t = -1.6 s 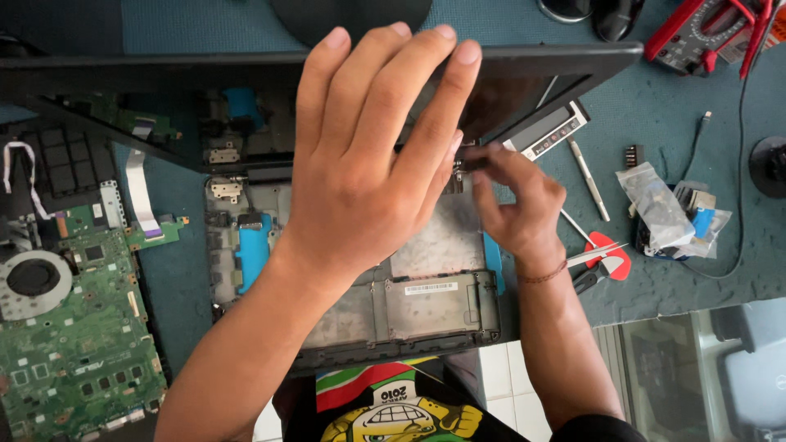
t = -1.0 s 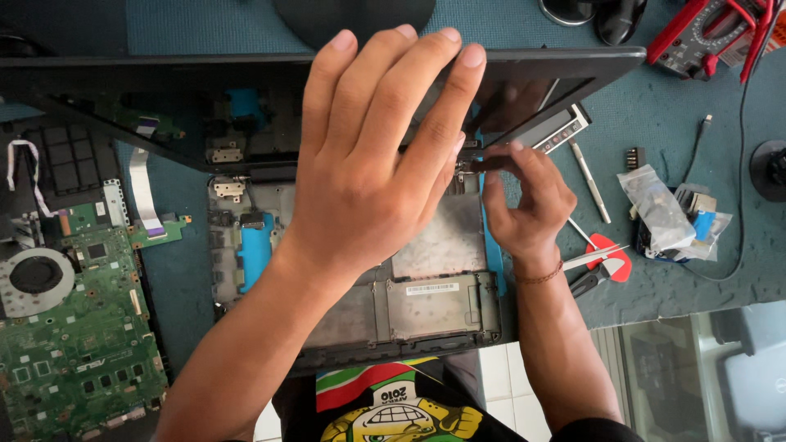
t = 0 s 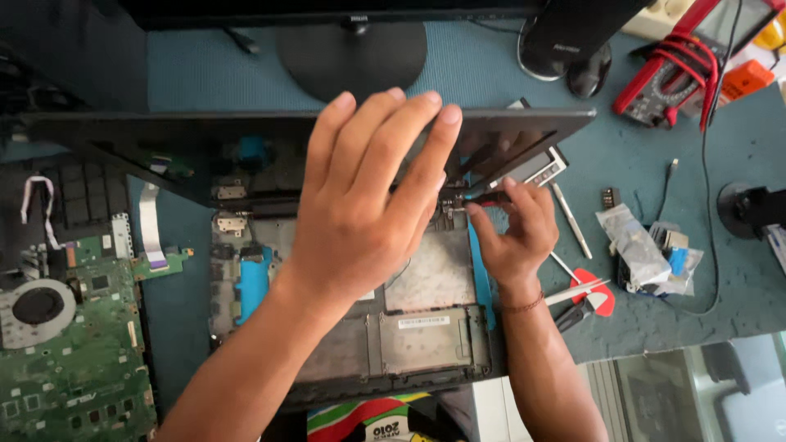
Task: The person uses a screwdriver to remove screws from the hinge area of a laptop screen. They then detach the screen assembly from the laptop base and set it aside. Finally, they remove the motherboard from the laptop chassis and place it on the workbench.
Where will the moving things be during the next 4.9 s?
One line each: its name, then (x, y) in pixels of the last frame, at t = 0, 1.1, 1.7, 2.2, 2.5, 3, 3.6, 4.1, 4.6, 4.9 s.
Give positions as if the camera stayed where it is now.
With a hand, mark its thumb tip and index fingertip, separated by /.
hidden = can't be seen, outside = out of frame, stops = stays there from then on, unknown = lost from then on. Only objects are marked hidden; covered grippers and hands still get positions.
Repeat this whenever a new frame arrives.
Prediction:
red and black screwdriver: (488, 199) (484, 198) (489, 199) (487, 194) (493, 198) (490, 198) (489, 202) (488, 193) (495, 189) (521, 192)
left hand: (432, 153)/(453, 116) (434, 154)/(457, 116) (441, 164)/(459, 117) (441, 162)/(462, 117) (445, 167)/(464, 118) (443, 166)/(465, 119) (441, 166)/(462, 125) (437, 121)/(466, 112) (430, 114)/(461, 103) (436, 114)/(468, 111)
right hand: (473, 202)/(507, 183) (474, 202)/(498, 181) (465, 198)/(507, 176) (478, 202)/(504, 178) (489, 204)/(516, 176) (470, 200)/(506, 183) (466, 203)/(504, 182) (482, 208)/(508, 175) (475, 193)/(516, 170) (501, 198)/(557, 175)

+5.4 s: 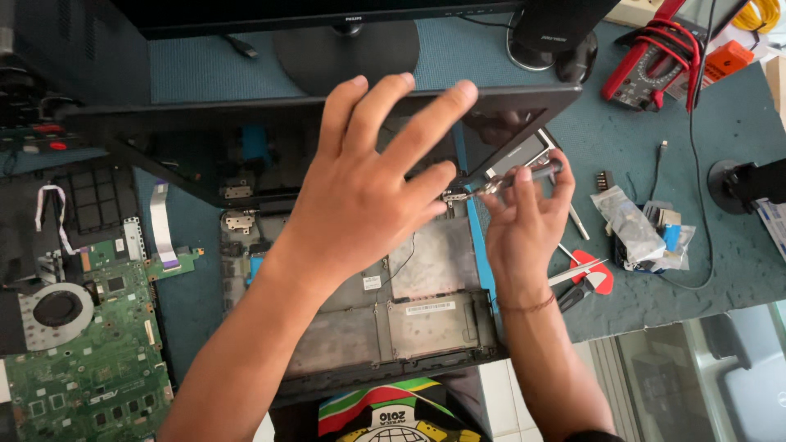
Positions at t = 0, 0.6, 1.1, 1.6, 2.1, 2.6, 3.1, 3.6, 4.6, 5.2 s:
black ASUS laptop screen assembly: (309, 150) (313, 151) (314, 155) (310, 153) (287, 140) (263, 135) (340, 158) (340, 152) (347, 170) (350, 171)
red and black screwdriver: (516, 178) (505, 187) (488, 213) (538, 191) (490, 208) hidden hidden hidden hidden hidden
left hand: (451, 183)/(424, 177) (442, 154)/(401, 197) (416, 166)/(397, 209) (439, 148)/(439, 163) (415, 119)/(430, 122) (394, 139)/(410, 117) (165, 200)/(107, 199) (233, 218)/(192, 188) (196, 216)/(190, 197) (195, 213)/(184, 194)
right hand: (525, 173)/(552, 158) (494, 186)/(543, 168) (470, 218)/(538, 193) (519, 198)/(553, 163) (484, 218)/(486, 189) (484, 172)/(482, 177) (482, 171)/(487, 159) (481, 179)/(498, 149) (482, 180)/(504, 154) (479, 178)/(505, 148)

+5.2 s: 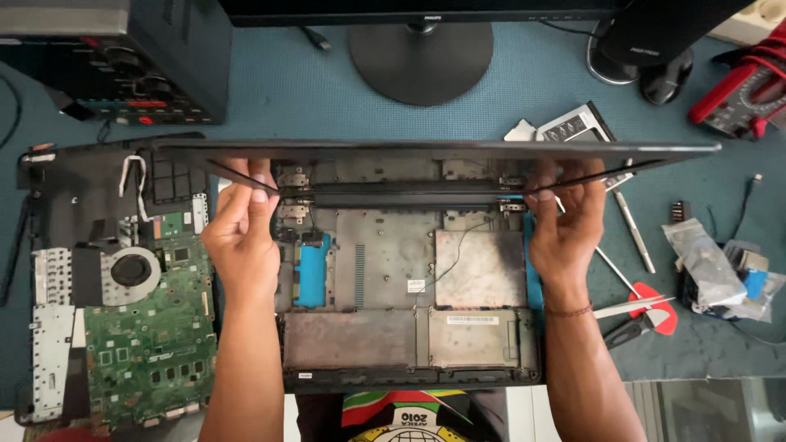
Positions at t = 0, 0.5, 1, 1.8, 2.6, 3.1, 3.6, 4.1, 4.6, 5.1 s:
black ASUS laptop screen assembly: (411, 169) (408, 174) (407, 182) (407, 157) (433, 135) (435, 120) (434, 120) (440, 122) (418, 158) (410, 192)
left hand: (259, 194)/(250, 174) (253, 197)/(242, 175) (254, 203)/(243, 178) (252, 194)/(251, 167) (315, 252)/(304, 237) (295, 241)/(294, 251) (296, 227)/(293, 238) (228, 211)/(231, 170) (256, 233)/(254, 210) (283, 253)/(267, 230)
right hand: (545, 190)/(579, 161) (548, 191)/(555, 177) (552, 192)/(557, 173) (549, 189)/(559, 161) (551, 198)/(560, 184) (555, 197)/(572, 199) (552, 195)/(567, 192) (558, 191)/(564, 192) (556, 204)/(566, 189) (545, 209)/(553, 208)

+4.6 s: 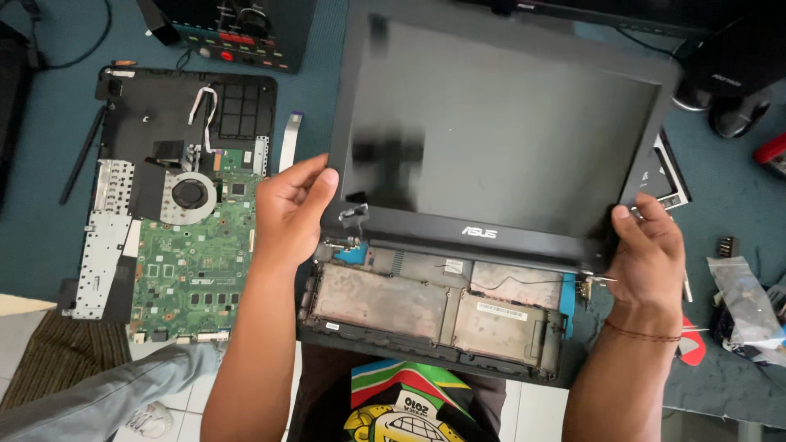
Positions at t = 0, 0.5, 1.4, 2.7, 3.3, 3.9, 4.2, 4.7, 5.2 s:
black ASUS laptop screen assembly: (497, 138) (475, 172) (462, 173) (454, 203) (447, 208) (438, 212) (449, 209) (461, 221) (449, 222)
left hand: (331, 178)/(328, 158) (343, 206)/(329, 183) (324, 203)/(319, 182) (304, 199)/(309, 225) (302, 204)/(304, 239) (293, 210)/(312, 180) (304, 224)/(308, 155) (329, 307)/(327, 160) (318, 259)/(307, 167)
right hand: (620, 210)/(632, 197) (605, 214)/(613, 215) (591, 225)/(587, 205) (596, 205)/(585, 216) (590, 205)/(588, 236) (562, 208)/(577, 199) (563, 211)/(565, 200) (555, 213)/(555, 205) (554, 218)/(553, 206)

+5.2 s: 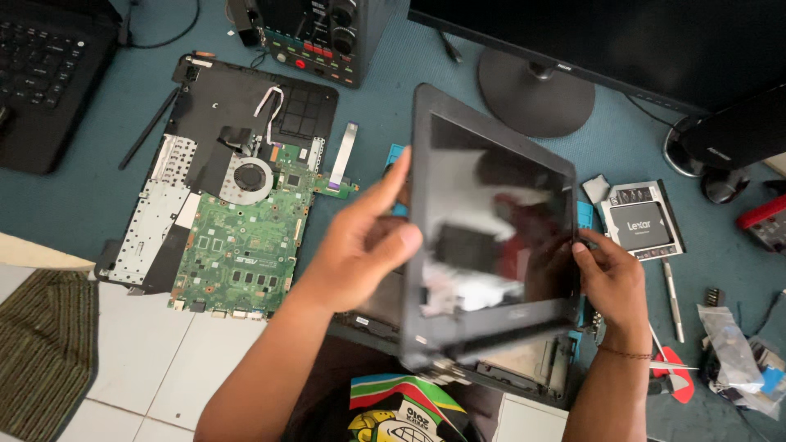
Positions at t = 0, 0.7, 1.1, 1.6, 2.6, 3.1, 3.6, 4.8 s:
black ASUS laptop screen assembly: (497, 231) (478, 215) (479, 210) (477, 210) (500, 213) (496, 209) stops
left hand: (414, 234)/(406, 158) (381, 185)/(362, 158) (392, 172)/(372, 149) (408, 191)/(378, 151) (458, 277)/(468, 280) (447, 277)/(457, 276) (456, 272)/(463, 281) (459, 281)/(464, 276)
right hand: (577, 246)/(575, 236) (583, 243)/(591, 229) (579, 242)/(591, 232) (581, 244)/(592, 234) (523, 305)/(520, 315) (539, 319)/(544, 336) (548, 302)/(549, 296) (558, 308)/(565, 300)

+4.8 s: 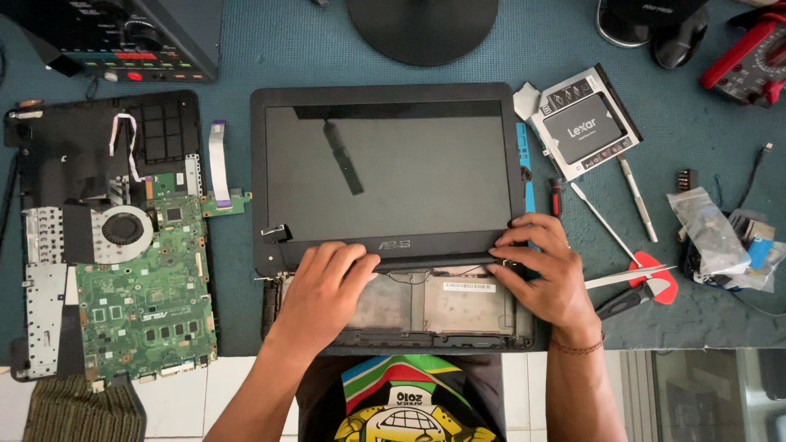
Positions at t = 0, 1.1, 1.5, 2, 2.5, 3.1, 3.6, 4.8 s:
black ASUS laptop screen assembly: (388, 177) (388, 176) (386, 174) (401, 168) (478, 129) (523, 118) (517, 124) hidden
laptop bottom chassis: (398, 285) (398, 285) (398, 285) (398, 285) (402, 262) (314, 241) (69, 279) (371, 206)
left hand: (371, 270)/(374, 263) (268, 258)/(249, 226) (270, 264)/(249, 232) (266, 259)/(248, 220) (265, 263)/(264, 253) (165, 281)/(165, 266) (8, 416)/outside (203, 250)/(198, 236)
right hand: (488, 263)/(492, 254) (525, 220)/(533, 198) (509, 206)/(523, 199) (551, 187)/(546, 195) (603, 197)/(593, 180) (646, 199)/(627, 178) (645, 207)/(637, 213) (544, 232)/(539, 197)

